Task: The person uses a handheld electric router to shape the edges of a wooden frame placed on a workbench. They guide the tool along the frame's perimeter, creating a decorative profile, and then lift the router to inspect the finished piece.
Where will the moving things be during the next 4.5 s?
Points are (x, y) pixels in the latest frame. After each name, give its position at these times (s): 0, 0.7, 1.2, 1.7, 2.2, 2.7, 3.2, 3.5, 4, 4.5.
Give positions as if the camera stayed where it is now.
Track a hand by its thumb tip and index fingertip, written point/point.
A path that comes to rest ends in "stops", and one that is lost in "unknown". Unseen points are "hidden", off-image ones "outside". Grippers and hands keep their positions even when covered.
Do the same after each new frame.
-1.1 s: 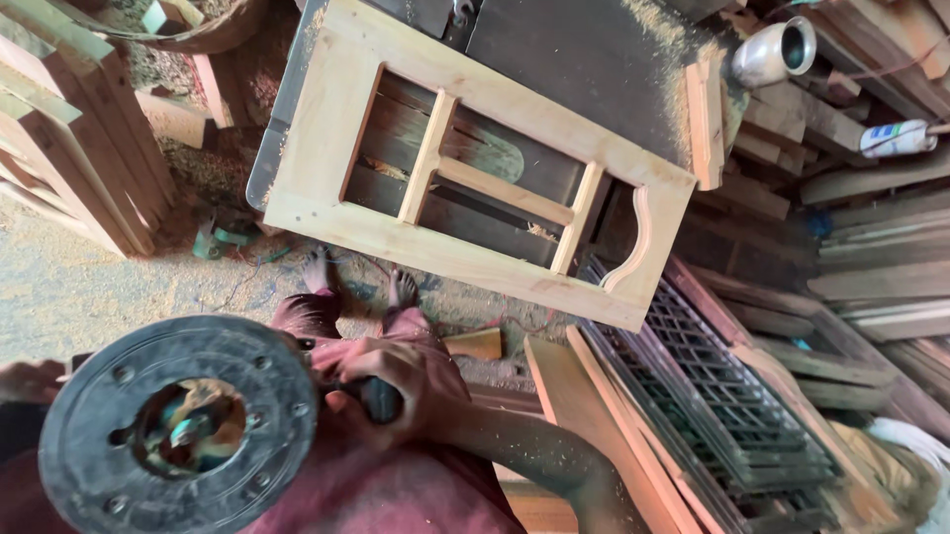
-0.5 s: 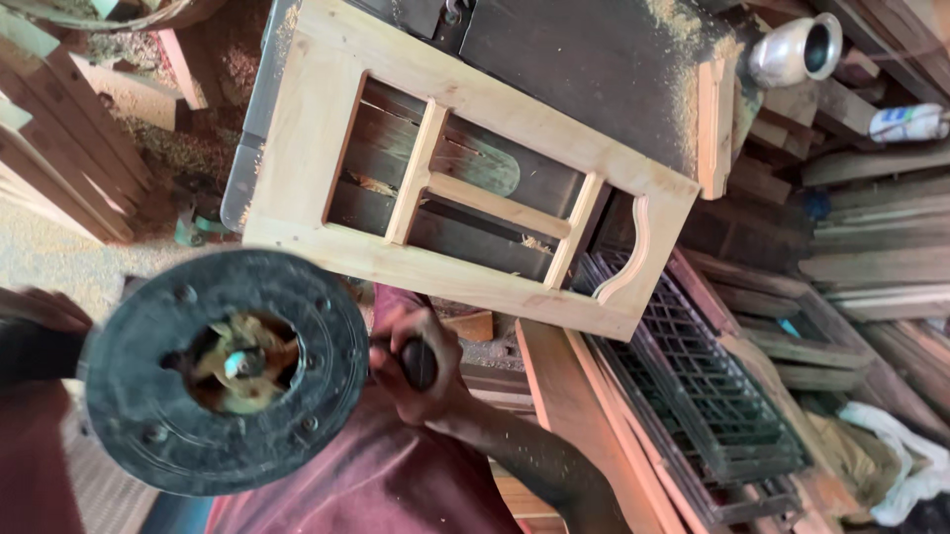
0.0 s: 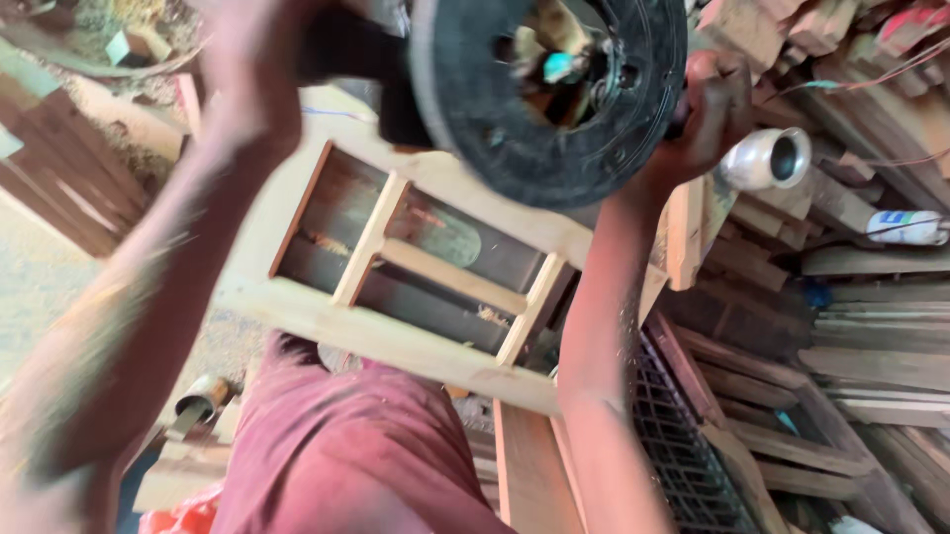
electric router with round black base: (542, 77) (581, 67) (568, 107) stops
light wooden frame with crossbars: (427, 264) (427, 264) (427, 264) (427, 264) (398, 279) (401, 294) (398, 294) stops
left hand: outside/(339, 5) outside/(503, 14) (375, 241)/(365, 190) (361, 309)/(361, 261) (365, 358)/(391, 332) (389, 425)/(406, 371) (369, 422)/(396, 376) (358, 429)/(394, 385) (365, 441)/(411, 377) (336, 440)/(370, 361)
right hand: (692, 69)/(684, 87) (696, 101)/(679, 92) (503, 200)/(539, 172) (396, 235)/(413, 199) (409, 213)/(423, 175) (410, 231)/(409, 220) (430, 229)/(419, 217) (476, 277)/(472, 245) (486, 272)/(486, 248) (513, 273)/(504, 258)

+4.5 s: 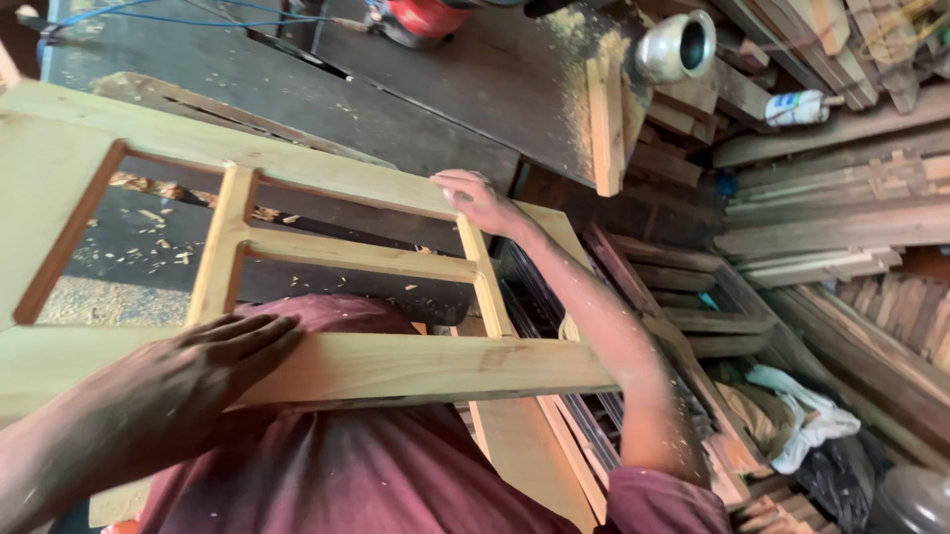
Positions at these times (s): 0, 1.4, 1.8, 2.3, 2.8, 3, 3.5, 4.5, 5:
light wooden frame with crossbars: (304, 249) (320, 277) (325, 276) (326, 273) (315, 266) (313, 273) (299, 271) (290, 368) (154, 457)
left hand: (274, 425)/(291, 327) (246, 345)/(228, 338) (253, 327)/(230, 324) (301, 202)/(255, 203) (285, 197)/(265, 219) (286, 204)/(270, 230) (267, 230)/(249, 244) (19, 396)/(87, 388) outside
right hand: (445, 193)/(432, 179) (389, 392)/(398, 347) (398, 381)/(400, 338) (402, 375)/(413, 343) (543, 322)/(561, 321) (525, 311)/(528, 305) (514, 307)/(512, 303) (438, 414)/(436, 368) outside

